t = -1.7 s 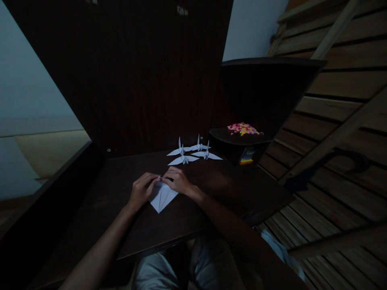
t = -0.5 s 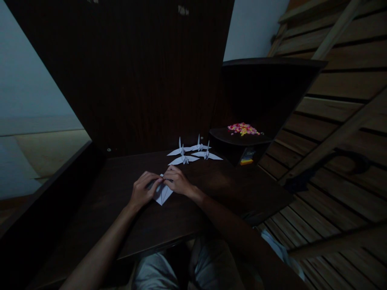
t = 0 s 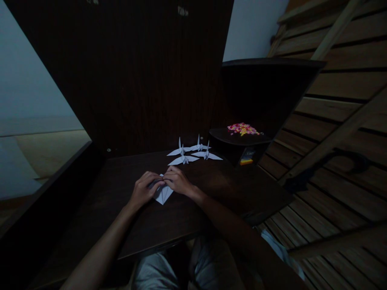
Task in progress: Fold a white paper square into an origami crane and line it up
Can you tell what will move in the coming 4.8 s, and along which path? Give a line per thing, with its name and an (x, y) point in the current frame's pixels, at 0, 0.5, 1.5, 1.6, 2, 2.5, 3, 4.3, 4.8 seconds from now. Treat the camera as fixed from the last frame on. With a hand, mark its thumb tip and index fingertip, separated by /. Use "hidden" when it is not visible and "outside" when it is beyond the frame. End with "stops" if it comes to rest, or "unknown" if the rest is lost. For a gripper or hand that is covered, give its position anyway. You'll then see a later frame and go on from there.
partly folded white origami paper: (163, 190) (162, 192) (161, 184) (161, 184) (162, 186) (162, 186) (162, 184) (156, 179) (161, 181)
left hand: (162, 182)/(163, 181) (161, 181)/(162, 180) (157, 179)/(155, 169) (157, 180)/(157, 174) (160, 183)/(162, 175) unknown
right hand: (163, 180)/(160, 182) (163, 180)/(159, 179) (165, 180)/(162, 169) (165, 180)/(162, 174) (164, 181)/(161, 175) (161, 191)/(162, 174) (164, 183)/(164, 173) (161, 182)/(155, 174) (166, 178)/(163, 170)

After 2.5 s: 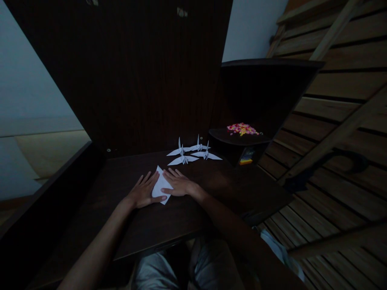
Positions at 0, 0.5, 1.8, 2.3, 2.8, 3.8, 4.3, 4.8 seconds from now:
partly folded white origami paper: (161, 186) (162, 184) (156, 179) (160, 181) (163, 183) stops
right hand: (161, 191)/(162, 174) (163, 183)/(163, 173) (160, 182)/(154, 174) (165, 179)/(163, 170) (166, 182)/(163, 179) (170, 196)/(162, 182) (170, 187)/(164, 182) (173, 192)/(164, 182)

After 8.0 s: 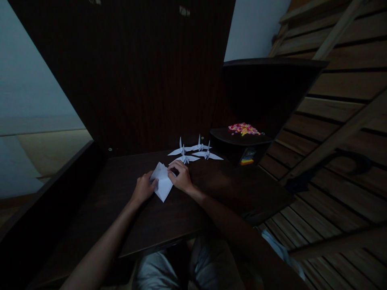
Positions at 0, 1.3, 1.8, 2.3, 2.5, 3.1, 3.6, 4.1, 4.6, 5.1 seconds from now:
left hand: (156, 179)/(156, 173) (157, 180)/(156, 171) (157, 180)/(157, 173) (157, 178)/(156, 176) (155, 178)/(158, 177) (159, 188)/(161, 187) (162, 189)/(162, 188) (162, 189)/(162, 187) (163, 190)/(162, 186) (163, 196)/(162, 185)
right hand: (170, 172)/(168, 173) (170, 178)/(167, 171) (170, 178)/(167, 173) (168, 177)/(168, 173) (169, 177)/(169, 170) (168, 180)/(168, 170) (164, 188)/(165, 165) (162, 187)/(165, 163) (164, 191)/(166, 162) (162, 190)/(167, 160)

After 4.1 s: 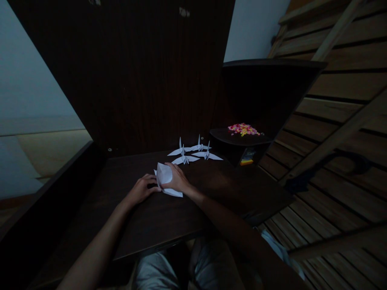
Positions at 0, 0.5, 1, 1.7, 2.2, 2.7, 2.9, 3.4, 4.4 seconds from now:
left hand: (162, 189)/(161, 187) (163, 190)/(162, 186) (163, 197)/(162, 185) (165, 194)/(163, 183) (164, 191)/(163, 183) (164, 190)/(162, 184) (164, 197)/(161, 181) (166, 190)/(162, 181) (162, 182)/(161, 181)
right hand: (162, 187)/(164, 164) (163, 191)/(165, 162) (162, 190)/(167, 160) (165, 194)/(166, 160) (164, 192)/(166, 161) (166, 194)/(166, 162) (166, 194)/(166, 162) (167, 195)/(166, 162) (169, 192)/(167, 161)

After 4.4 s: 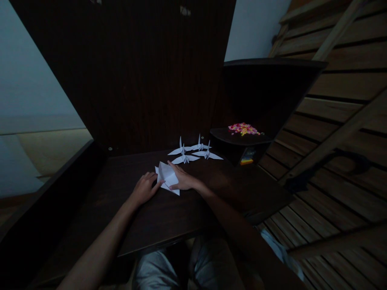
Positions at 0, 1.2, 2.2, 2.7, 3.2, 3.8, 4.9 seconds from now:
left hand: (163, 181)/(161, 180) (163, 185)/(161, 180) (161, 181)/(160, 180) (158, 180)/(158, 182) (156, 179)/(152, 181) (165, 187)/(168, 185) (166, 192)/(165, 188)
right hand: (169, 191)/(167, 161) (168, 188)/(165, 163) (169, 194)/(168, 160) (167, 192)/(166, 161) (167, 182)/(166, 173) (168, 181)/(167, 174) (171, 182)/(166, 164)

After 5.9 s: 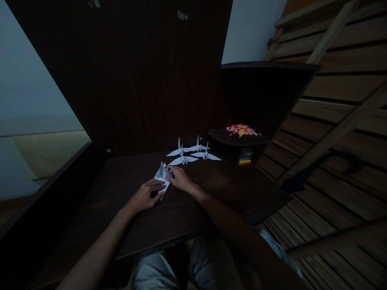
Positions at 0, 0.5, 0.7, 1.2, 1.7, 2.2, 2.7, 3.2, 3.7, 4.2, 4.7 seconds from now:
left hand: (164, 193)/(168, 188) (165, 193)/(169, 186) (165, 192)/(169, 186) (162, 188)/(164, 186) (157, 181)/(159, 180) (160, 180)/(159, 182) (161, 181)/(164, 180) (161, 181)/(164, 181) (161, 181)/(164, 181) (161, 181)/(163, 182) (161, 182)/(161, 183)
right hand: (167, 180)/(164, 169) (166, 179)/(166, 175) (167, 179)/(167, 176) (166, 178)/(166, 176) (168, 179)/(164, 177) (165, 181)/(164, 177) (167, 179)/(164, 178) (164, 179)/(164, 179) (162, 180)/(161, 178) (162, 179)/(159, 177) (164, 177)/(158, 173)

